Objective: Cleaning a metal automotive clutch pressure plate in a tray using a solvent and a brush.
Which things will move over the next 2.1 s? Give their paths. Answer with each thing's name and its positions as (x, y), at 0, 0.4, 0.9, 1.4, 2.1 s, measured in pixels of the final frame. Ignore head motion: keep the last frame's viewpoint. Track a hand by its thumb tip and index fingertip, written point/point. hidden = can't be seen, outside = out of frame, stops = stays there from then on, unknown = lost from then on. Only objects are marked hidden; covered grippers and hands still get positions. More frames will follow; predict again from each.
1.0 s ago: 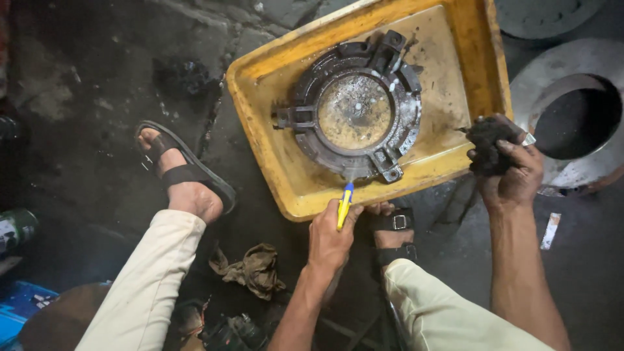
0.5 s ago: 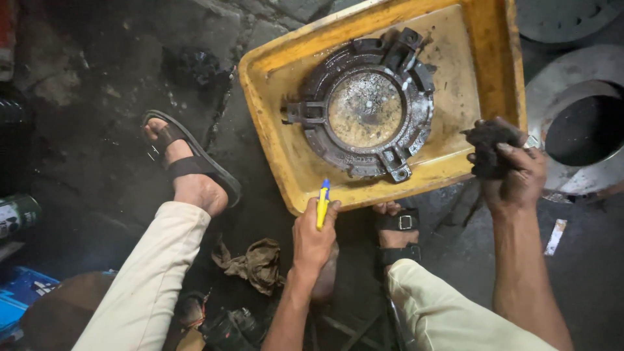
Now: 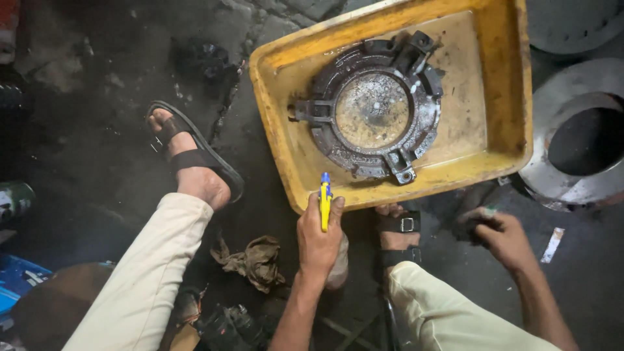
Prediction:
clear spray bottle with yellow and blue nozzle: (330, 229) (329, 220) (339, 212) (349, 199) (351, 209)
black scrubbing wad: (475, 223) (456, 143) (447, 134) stops
left hand: (341, 198)/(327, 198) (341, 196)/(333, 193) (334, 229)/(322, 166) (368, 258)/(323, 226) (362, 255)/(341, 235)
right hand: (481, 228)/(472, 214) (455, 151)/(461, 129) (334, 223)/(332, 161) (340, 170)/(346, 175) (336, 172)/(342, 187)

